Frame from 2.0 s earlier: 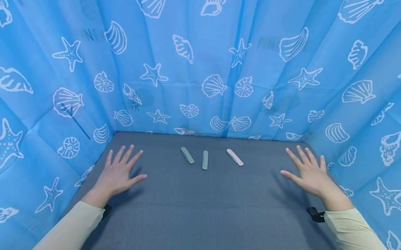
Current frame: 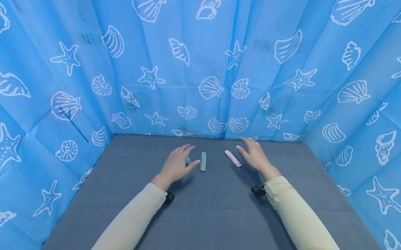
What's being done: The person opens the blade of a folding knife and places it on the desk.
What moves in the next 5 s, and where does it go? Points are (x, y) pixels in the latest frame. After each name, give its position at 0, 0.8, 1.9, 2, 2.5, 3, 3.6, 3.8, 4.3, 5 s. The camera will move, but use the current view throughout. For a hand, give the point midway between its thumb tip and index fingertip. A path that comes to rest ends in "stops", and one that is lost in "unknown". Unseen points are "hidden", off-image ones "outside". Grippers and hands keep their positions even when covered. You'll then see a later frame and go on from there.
pink folding knife: (233, 158) (233, 158) (233, 162) (233, 163) (234, 165) (232, 168) (232, 176) (232, 178) (234, 178) (235, 171)
left hand: (201, 154) (213, 152) (226, 159) (227, 159) (232, 163) (235, 165) (235, 176) (235, 176) (235, 177) (230, 168)
right hand: (243, 142) (233, 143) (235, 159) (235, 159) (237, 158) (237, 160) (234, 165) (234, 166) (238, 166) (245, 157)

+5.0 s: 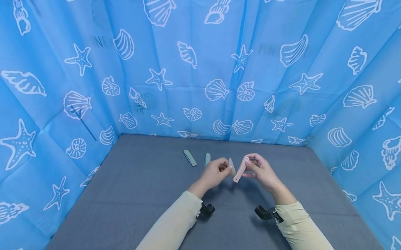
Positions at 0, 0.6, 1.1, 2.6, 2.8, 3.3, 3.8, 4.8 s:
pink folding knife: (240, 172) (241, 162) (240, 163) (236, 173) (235, 168) (232, 159) (233, 159) (234, 165)
left hand: (235, 169) (229, 160) (225, 160) (218, 166) (217, 162) (215, 157) (216, 159) (219, 164)
right hand: (249, 159) (257, 153) (254, 154) (253, 167) (253, 163) (253, 159) (253, 159) (254, 166)

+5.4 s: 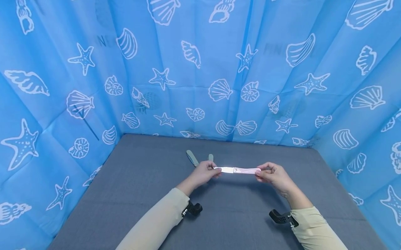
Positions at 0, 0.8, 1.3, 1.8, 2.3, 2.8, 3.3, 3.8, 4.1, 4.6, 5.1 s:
pink folding knife: (239, 170) (245, 179) stops
green folding knife: (211, 158) (211, 158) (211, 158) (211, 158) (210, 163) (211, 163) (217, 162) (224, 165) (226, 166) (228, 168) (228, 173)
left hand: (224, 171) (218, 164) (214, 159) (214, 159) (215, 163) (217, 164) (221, 164) (227, 162) (229, 163) (231, 165) (230, 171)
right hand: (260, 171) (265, 178) (265, 182) (265, 182) (267, 179) (263, 172) (249, 160) (241, 155) (237, 154) (233, 156) (229, 161)

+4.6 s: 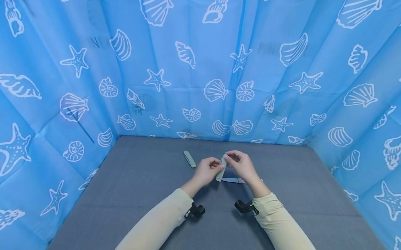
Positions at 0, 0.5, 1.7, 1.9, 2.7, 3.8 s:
left hand: (227, 165) (227, 171) (220, 174) (219, 172) (213, 163) (209, 167)
right hand: (229, 155) (226, 161) (227, 162) (229, 161) (238, 156) (238, 161)

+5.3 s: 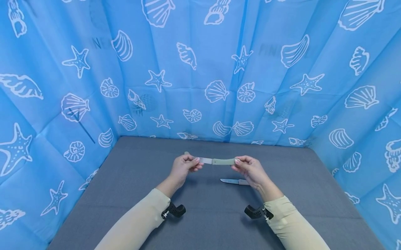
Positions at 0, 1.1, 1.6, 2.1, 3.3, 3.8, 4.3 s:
green folding knife: (218, 162) (215, 166) (215, 170) (215, 177) (217, 189) stops
green folding knife: (187, 153) (187, 153) (187, 153) (187, 153) (187, 153) (190, 160) (191, 161)
left hand: (203, 160) (199, 165) (199, 171) (196, 177) (188, 158) (191, 160) (193, 161)
right hand: (238, 160) (235, 166) (236, 172) (237, 178) (236, 190) (239, 185) (240, 175)

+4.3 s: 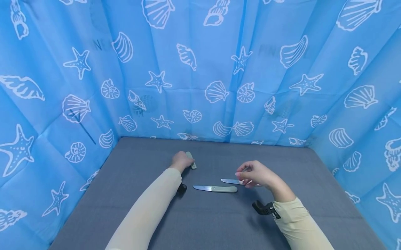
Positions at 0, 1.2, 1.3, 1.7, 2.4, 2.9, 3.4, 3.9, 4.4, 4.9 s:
green folding knife: (191, 160) (200, 162) (202, 163) (207, 164) (207, 172) (207, 173) (209, 169) (210, 168) (211, 170) (209, 176)
left hand: (193, 161) (203, 164) (205, 164) (211, 165) (212, 171) (207, 170) (198, 164) (195, 165) (195, 168) (195, 176)
right hand: (240, 175) (221, 156) (220, 156) (218, 155) (213, 160) (214, 161) (223, 159) (227, 162) (227, 162) (225, 167)

